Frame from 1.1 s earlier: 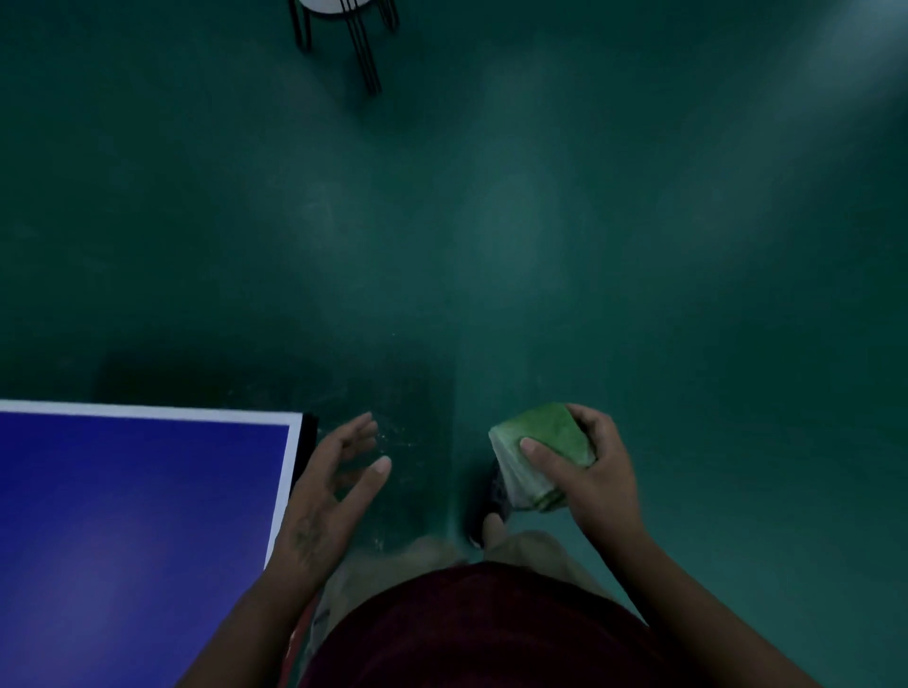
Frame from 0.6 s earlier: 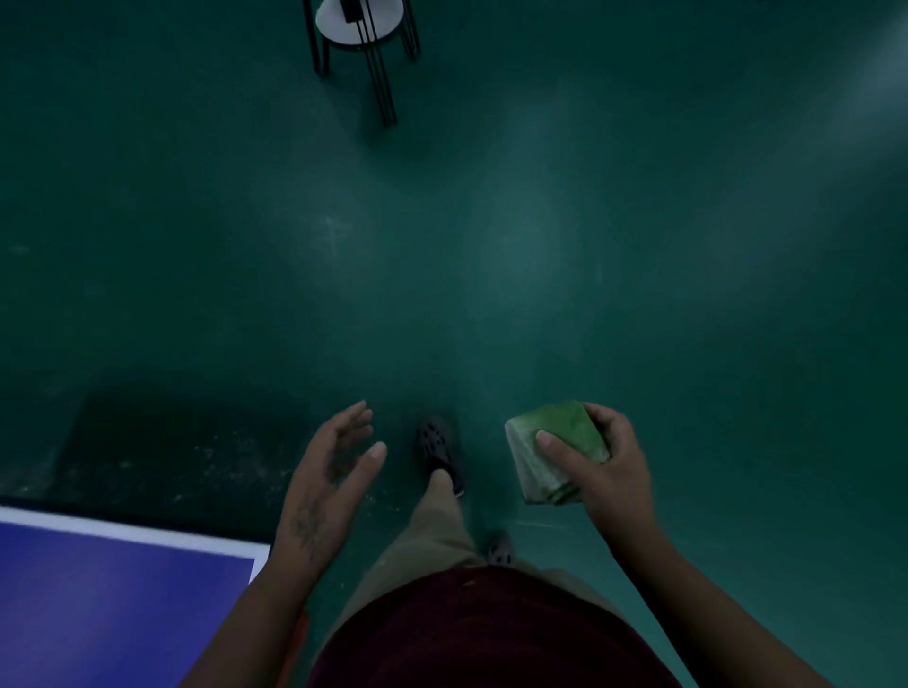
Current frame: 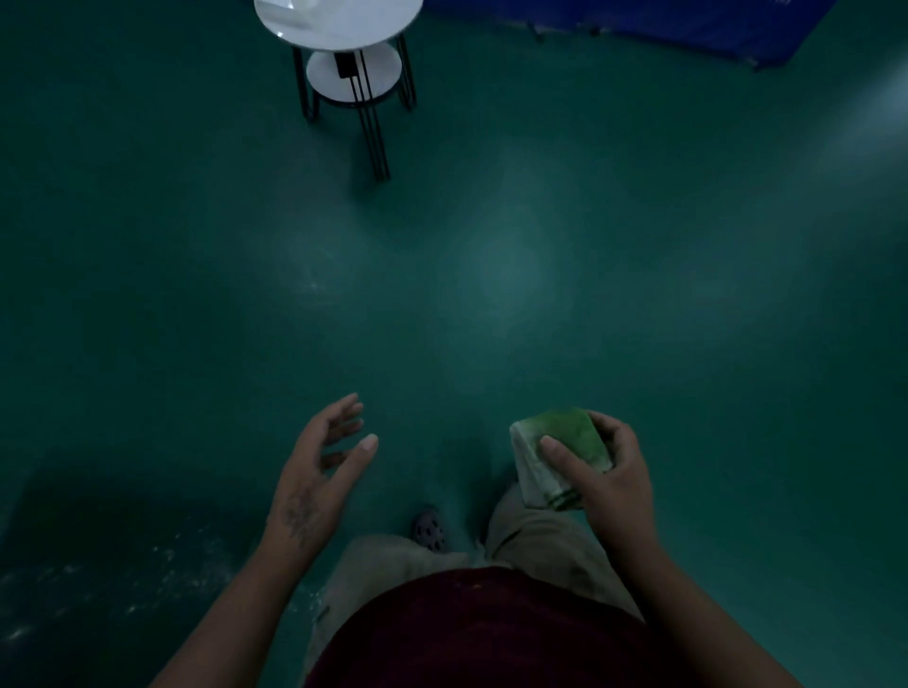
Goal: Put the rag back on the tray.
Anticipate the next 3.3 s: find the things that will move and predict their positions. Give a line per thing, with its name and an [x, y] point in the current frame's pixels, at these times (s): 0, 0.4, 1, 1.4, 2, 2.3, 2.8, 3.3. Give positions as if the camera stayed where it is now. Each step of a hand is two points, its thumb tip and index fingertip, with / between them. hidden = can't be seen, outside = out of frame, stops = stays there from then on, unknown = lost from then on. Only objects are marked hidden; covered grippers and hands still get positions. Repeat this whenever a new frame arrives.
folded green rag: [559, 455] [556, 238] [497, 65] outside outside outside outside outside
left hand: [368, 440]/[358, 397] [404, 249]/[385, 224] [381, 52]/[358, 51] outside outside outside outside outside
right hand: [549, 449]/[578, 419] [550, 229]/[568, 218] [484, 54]/[504, 49] outside outside outside outside outside

